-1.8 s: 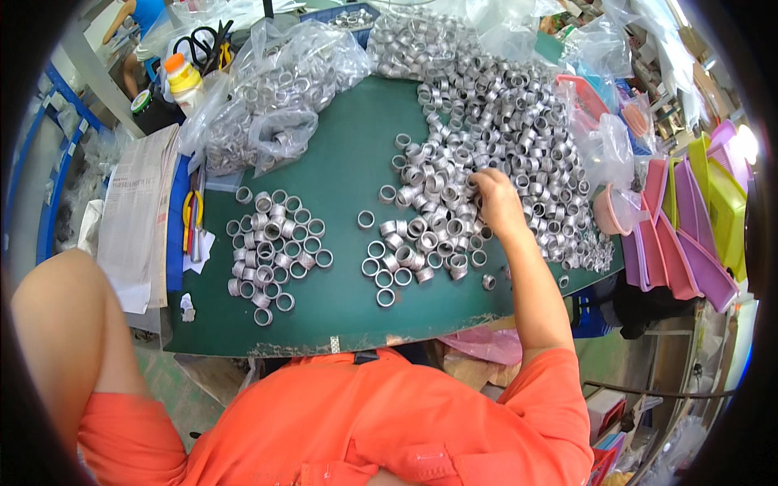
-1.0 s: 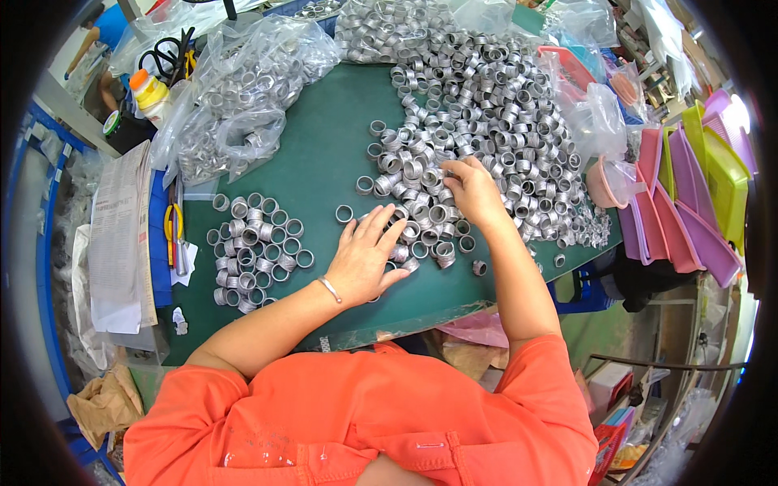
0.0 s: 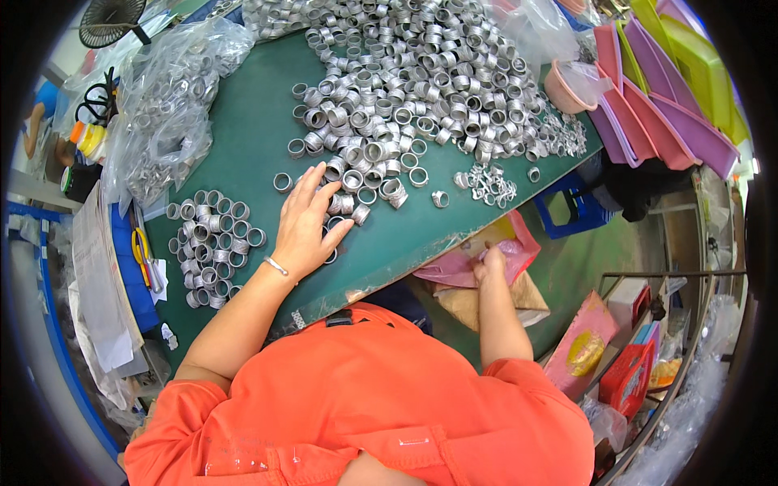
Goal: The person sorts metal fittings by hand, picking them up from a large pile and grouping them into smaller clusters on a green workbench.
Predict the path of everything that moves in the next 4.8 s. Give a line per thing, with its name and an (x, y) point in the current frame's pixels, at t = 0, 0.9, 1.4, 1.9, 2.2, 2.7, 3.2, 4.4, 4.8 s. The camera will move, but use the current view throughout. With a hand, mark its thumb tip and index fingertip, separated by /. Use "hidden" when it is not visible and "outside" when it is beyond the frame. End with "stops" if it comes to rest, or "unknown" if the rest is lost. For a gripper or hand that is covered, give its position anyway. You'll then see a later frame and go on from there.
silver threaded fitting: hidden (423, 151) (361, 251) hidden hidden hidden hidden hidden hidden
small silver ring fitting: (534, 174) (534, 174) (534, 174) (534, 174) (534, 174) (534, 174) (518, 165) hidden hidden
left hand: (345, 223)/(337, 182) (340, 233)/(332, 193) (366, 270)/(358, 228) (337, 247)/(338, 231) (330, 255)/(331, 242) (329, 253)/(332, 244) (328, 250)/(331, 242) (363, 267)/(360, 244) (358, 269)/(354, 246)
right hand: (492, 237)/(490, 236) (420, 163)/(428, 158) (370, 236)/(365, 236) (509, 227)/(517, 218) (441, 203)/(447, 186) (456, 185)/(459, 161) (511, 167)/(517, 154) (393, 243)/(377, 232) (388, 256)/(375, 248)

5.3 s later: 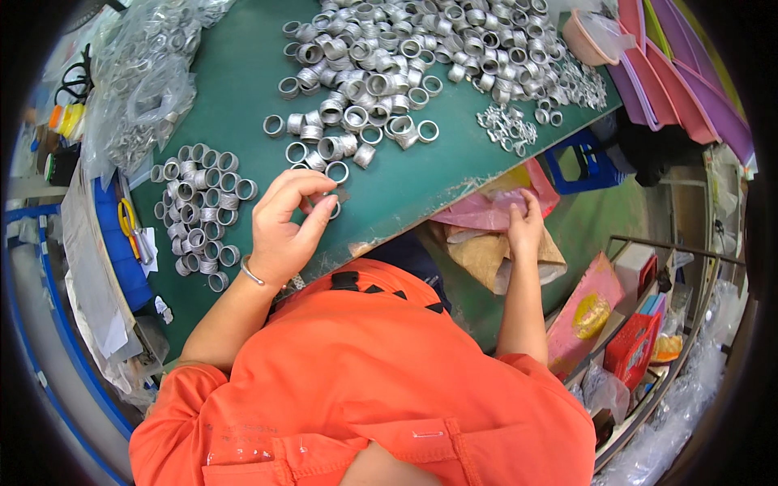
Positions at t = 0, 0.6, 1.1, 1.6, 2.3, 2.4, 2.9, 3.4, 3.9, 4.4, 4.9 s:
silver threaded fitting: (427, 130) (433, 151) (394, 200) (352, 214) hidden hidden hidden hidden hidden hidden hidden
silver threaded fitting: (363, 156) (363, 156) (363, 156) (363, 156) (368, 159) (371, 160) (360, 209) hidden hidden hidden hidden
silver threaded fitting: hidden (401, 125) (401, 125) (401, 125) (401, 125) (401, 125) (401, 125) (401, 125) (410, 137) (452, 178) hidden
left hand: (329, 200)/(331, 187) (332, 206)/(332, 191) (367, 223)/(361, 187) (361, 232)/(351, 187) (248, 194)/(241, 183) (289, 200)/(285, 187) (357, 227)/(353, 203) (331, 210)/(331, 195) (330, 213)/(331, 200) (337, 209)/(339, 195) (322, 211)/(323, 198)
right hand: (516, 200)/(521, 190) (431, 164)/(439, 143) (397, 211)/(409, 170) (376, 215)/(374, 189) (375, 168)/(378, 144) (376, 172)/(382, 150) (370, 210)/(373, 189) (518, 186)/(528, 175) (402, 152)/(421, 131) (469, 187)/(467, 155) (507, 177)/(512, 169)

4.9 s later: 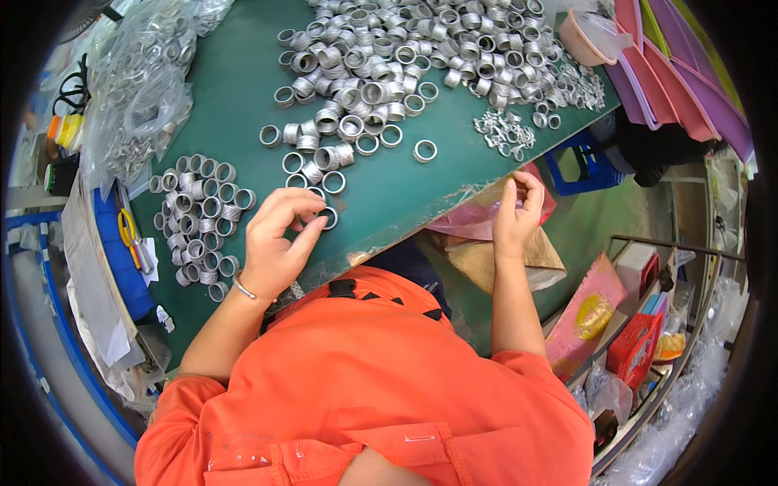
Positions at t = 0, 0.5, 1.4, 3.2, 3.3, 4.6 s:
silver threaded fitting: (424, 151) (405, 180) hidden hidden hidden hidden
silver threaded fitting: (366, 143) (366, 143) (366, 143) (379, 168) (380, 171) hidden
silver threaded fitting: hidden hidden hidden (367, 138) (367, 138) (377, 180)
left hand: (320, 220)/(320, 208) (332, 225)/(330, 210) (298, 215)/(291, 198) (316, 208)/(317, 189) (318, 209)/(319, 189) (263, 192)/(271, 172)
right hand: (505, 183)/(510, 175) (404, 195)/(426, 159) (395, 176)/(390, 166) (385, 183)/(385, 174) (385, 188)/(386, 178) (380, 177)/(376, 163)

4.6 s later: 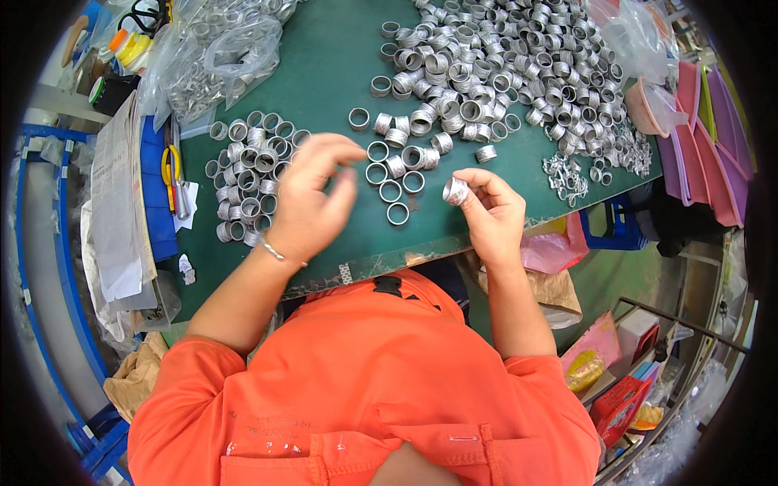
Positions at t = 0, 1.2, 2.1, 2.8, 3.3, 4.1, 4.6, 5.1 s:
silver threaded fitting: (485, 153) (468, 181) (273, 147) hidden hidden hidden hidden hidden
silver threaded fitting: (442, 143) (442, 143) (465, 169) hidden hidden hidden hidden hidden
silver threaded fitting: (430, 158) (430, 158) (430, 158) (430, 158) (445, 174) (463, 206) (342, 151) (296, 159)
silver threaded fitting: (413, 157) (413, 157) (413, 157) (413, 157) (413, 157) (413, 157) (413, 160) (448, 177)
left hand: (344, 171)/(361, 154) (401, 218)/(407, 191) (279, 146)/(276, 132) (350, 168)/(355, 155) (408, 190)/(424, 154) (415, 212)/(426, 167) (349, 166)/(344, 137) (307, 167)/(297, 143)
right hand: (455, 189)/(454, 174) (472, 175)/(466, 172) (470, 166)/(465, 158) (551, 213)/(556, 204) (438, 189)/(459, 148) (471, 208)/(471, 181) (425, 160)/(432, 151) (449, 173)/(446, 163)

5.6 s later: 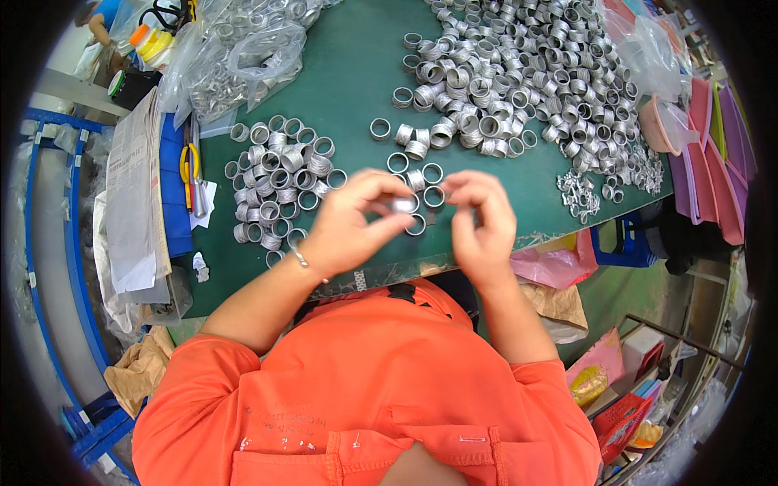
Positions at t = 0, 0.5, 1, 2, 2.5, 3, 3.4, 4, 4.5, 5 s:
silver threaded fitting: (402, 204) (324, 193) (327, 195) (327, 195) (327, 195) (327, 195) (327, 195) (327, 195) hidden hidden
silver threaded fitting: (432, 174) (451, 175) (548, 215) hidden hidden hidden hidden hidden hidden hidden
silver threaded fitting: (433, 196) (433, 196) (433, 196) (451, 215) (307, 185) hidden hidden hidden hidden hidden
silver threaded fitting: (416, 180) (416, 180) (416, 180) (417, 180) (417, 180) (455, 199) (453, 220) (295, 181) hidden hidden
silver threaded fitting: (397, 184) (397, 184) (397, 184) (397, 184) (397, 184) (397, 184) (400, 186) (404, 189) (406, 198) hidden
silver threaded fitting: (410, 204) (410, 204) (410, 204) (410, 204) (410, 204) (410, 204) (410, 204) (410, 204) (425, 199) (439, 195)
left hand: (404, 221)/(409, 194) (314, 220)/(314, 215) (322, 213)/(321, 206) (418, 208)/(426, 186) (307, 188)/(313, 180) (350, 193)/(360, 185) (445, 235)/(442, 195) (299, 185)/(297, 174) (414, 220)/(409, 177) (325, 178)/(316, 177)
right hand: (462, 200)/(457, 195) (458, 172)/(452, 166) (548, 211)/(558, 208) (454, 232)/(459, 221) (429, 188)/(438, 178) (455, 195)/(453, 180) (460, 217)/(460, 204) (416, 184)/(417, 183) (428, 188)/(423, 189) (440, 192)/(437, 188)

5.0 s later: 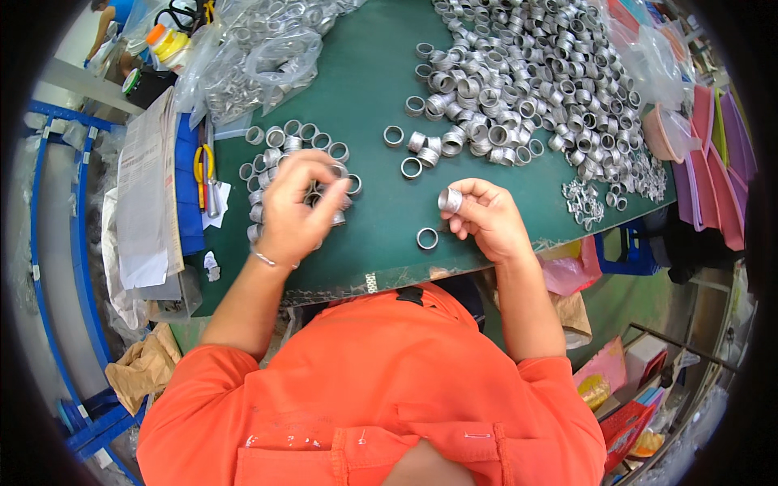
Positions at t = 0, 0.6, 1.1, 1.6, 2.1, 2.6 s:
silver threaded fitting: (450, 200) (376, 214) (365, 213) hidden hidden hidden
left hand: (340, 182)/(331, 181) (338, 214)/(327, 205) (371, 234)/(371, 224) (377, 238)/(380, 220) (385, 224)/(392, 205) (424, 176)/(443, 145)
right hand: (450, 198)/(447, 194) (392, 211)/(390, 203) (424, 251)/(428, 227) (427, 248)/(445, 199) (575, 249)/(587, 244) (489, 152)/(487, 136)

